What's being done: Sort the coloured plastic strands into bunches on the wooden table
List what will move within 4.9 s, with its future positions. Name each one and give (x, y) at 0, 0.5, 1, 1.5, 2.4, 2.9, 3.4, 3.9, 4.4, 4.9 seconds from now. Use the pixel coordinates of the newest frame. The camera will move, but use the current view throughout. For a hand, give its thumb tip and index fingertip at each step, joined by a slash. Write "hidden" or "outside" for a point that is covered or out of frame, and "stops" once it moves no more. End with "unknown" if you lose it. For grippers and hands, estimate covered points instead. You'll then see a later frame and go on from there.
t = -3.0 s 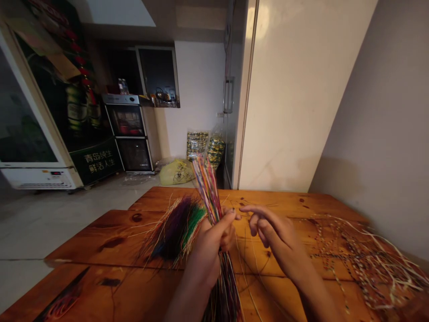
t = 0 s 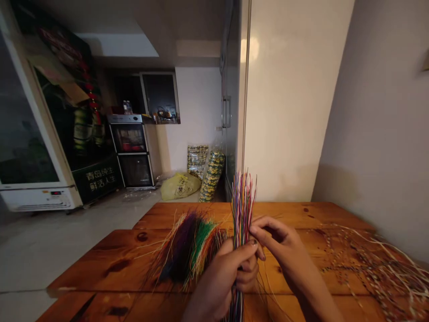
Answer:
bundle of multicoloured plastic strands: (241, 240) (245, 240) (224, 234) (245, 239) (251, 243) (248, 243) (250, 246) (247, 249) stops
dark brown plastic strand: hidden hidden hidden hidden (286, 216) (270, 214) (282, 213) (270, 218) (275, 216) (274, 220)
left hand: (258, 244)/(257, 256) (264, 236)/(261, 248) (240, 223)/(238, 231) (261, 236)/(260, 250) (270, 237)/(269, 250) (268, 233)/(263, 250) (269, 235)/(270, 252) (260, 241)/(258, 251) stops
right hand: (249, 228)/(251, 238) (273, 216)/(270, 221) unknown

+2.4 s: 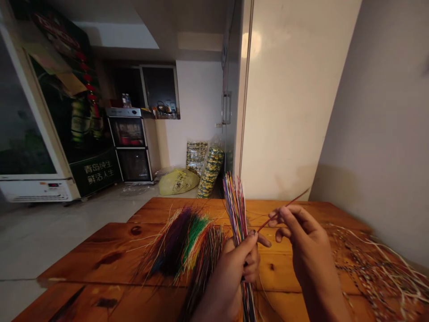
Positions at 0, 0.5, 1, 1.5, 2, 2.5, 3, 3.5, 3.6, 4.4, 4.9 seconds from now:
bundle of multicoloured plastic strands: (241, 240) (237, 240) (239, 243) (236, 246) (232, 248) (233, 247) (238, 250) (225, 243) (222, 241) (232, 247) (227, 242)
dark brown plastic strand: (278, 213) (262, 211) (274, 210) (261, 214) (266, 213) (265, 217) (279, 219) (268, 208) (265, 206) (278, 217) (270, 214)
left hand: (260, 234)/(259, 248) (257, 230)/(252, 248) (259, 233)/(260, 250) (250, 239)/(248, 249) (251, 241)/(248, 251) (253, 239)/(246, 249) (252, 244)/(248, 250) (248, 231)/(250, 252) (245, 229)/(246, 250) (252, 235)/(251, 255) (252, 234)/(251, 255)
right hand: (279, 211)/(275, 216) (255, 221)/(257, 232) (274, 213)/(273, 221) (260, 223)/(259, 229) (265, 223)/(258, 230) (261, 225)/(259, 229) (268, 225)/(270, 231) (338, 214)/(341, 217) (322, 213)/(321, 212) (270, 222)/(270, 228) (361, 220)/(375, 226)

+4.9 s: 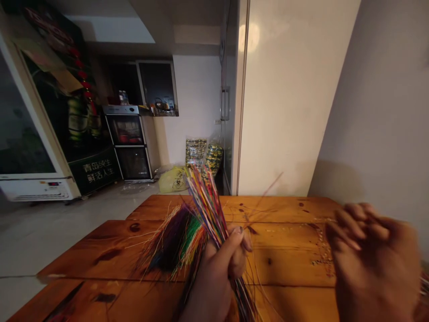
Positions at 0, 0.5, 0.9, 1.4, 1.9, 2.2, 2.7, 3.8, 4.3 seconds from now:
bundle of multicoloured plastic strands: (219, 238) (217, 238) (220, 240) (215, 233) (204, 230) (213, 232) (215, 234) (218, 236) (218, 235)
dark brown plastic strand: (264, 209) (257, 207) (261, 206) (301, 203) (262, 216) (248, 222) (244, 223) (248, 220) (250, 219)
left hand: (244, 230)/(244, 250) (238, 227)/(237, 245) (237, 231)/(239, 248) (230, 218)/(229, 236) (225, 216)/(219, 224) (243, 228)/(242, 228) (244, 228)/(240, 233) (242, 227)/(238, 228) (244, 227)/(237, 240)
right hand: (356, 214)/(370, 220) (247, 222)/(242, 225) (251, 222)/(248, 226) (312, 204)/(315, 207) (262, 214)/(265, 222) (242, 235)/(246, 244) (245, 225)/(243, 226) (249, 221)/(248, 225) (251, 222)/(251, 226)

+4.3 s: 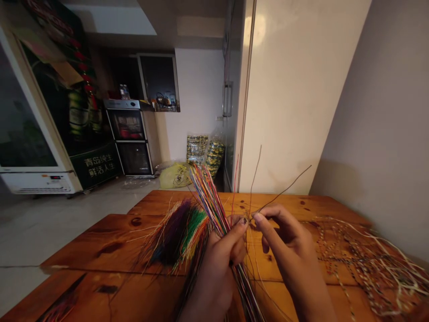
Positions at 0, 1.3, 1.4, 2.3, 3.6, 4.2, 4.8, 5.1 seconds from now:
bundle of multicoloured plastic strands: (222, 231) (216, 225) (215, 224) (203, 223) (228, 230) (231, 234) (236, 237) (238, 238)
left hand: (248, 223)/(241, 236) (239, 217)/(236, 221) (238, 215)/(233, 220) (216, 201)/(218, 216) (251, 223)/(240, 237) (250, 224)/(242, 234) (253, 228)/(255, 244) (257, 230)/(257, 248)

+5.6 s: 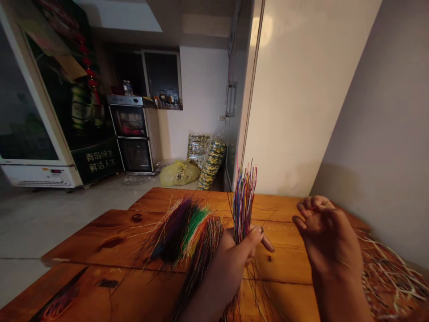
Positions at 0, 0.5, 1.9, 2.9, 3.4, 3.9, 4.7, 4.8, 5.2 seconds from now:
bundle of multicoloured plastic strands: (240, 234) (233, 229) (224, 224) (220, 224) (205, 219) (228, 224) (236, 234) (234, 233) (232, 228)
white plastic strand: hidden hidden hidden hidden hidden hidden (266, 209) (276, 211) (269, 202)
left hand: (261, 227)/(266, 250) (254, 221)/(245, 236) (240, 216)/(244, 235) (239, 211)/(244, 225) (223, 204)/(222, 215) (246, 219)/(246, 234) (261, 230)/(262, 242) (258, 226)/(259, 235) (254, 221)/(259, 232)
right hand: (316, 205)/(319, 207) (257, 213)/(253, 218) (349, 206)/(356, 208) (344, 202)/(350, 205) (299, 204)/(298, 206) (258, 217)/(250, 216) (275, 211)/(275, 216) (288, 205)/(286, 209) (268, 210)/(266, 213)

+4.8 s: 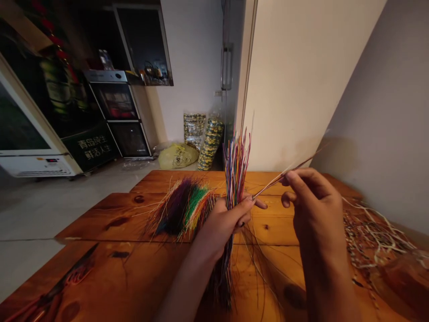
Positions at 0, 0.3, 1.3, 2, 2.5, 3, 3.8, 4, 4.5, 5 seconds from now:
bundle of multicoloured plastic strands: (232, 206) (230, 201) (232, 203) (238, 205) (243, 208) (233, 202) (230, 203) (232, 204) (228, 201) (210, 196)
white plastic strand: (275, 182) (268, 173) (263, 172) (269, 175) (291, 180) (277, 171) (264, 172) (268, 176) (302, 171) (311, 167)
left hand: (256, 198)/(256, 206) (252, 193)/(257, 204) (251, 194)/(247, 201) (261, 196)/(256, 206) (262, 202)/(266, 213) (253, 194)/(258, 205) (249, 191)/(252, 200) (249, 194)/(254, 203) (245, 192)/(252, 203) (229, 184)/(231, 192)
right hand: (289, 174)/(286, 179) (267, 181)/(265, 184) (253, 190)/(253, 192) (257, 191)/(260, 195) (287, 183)/(289, 184) (422, 195)/outside (266, 180)/(261, 180) (268, 179)/(266, 181) (302, 172)/(298, 176) (327, 170)/(324, 171)

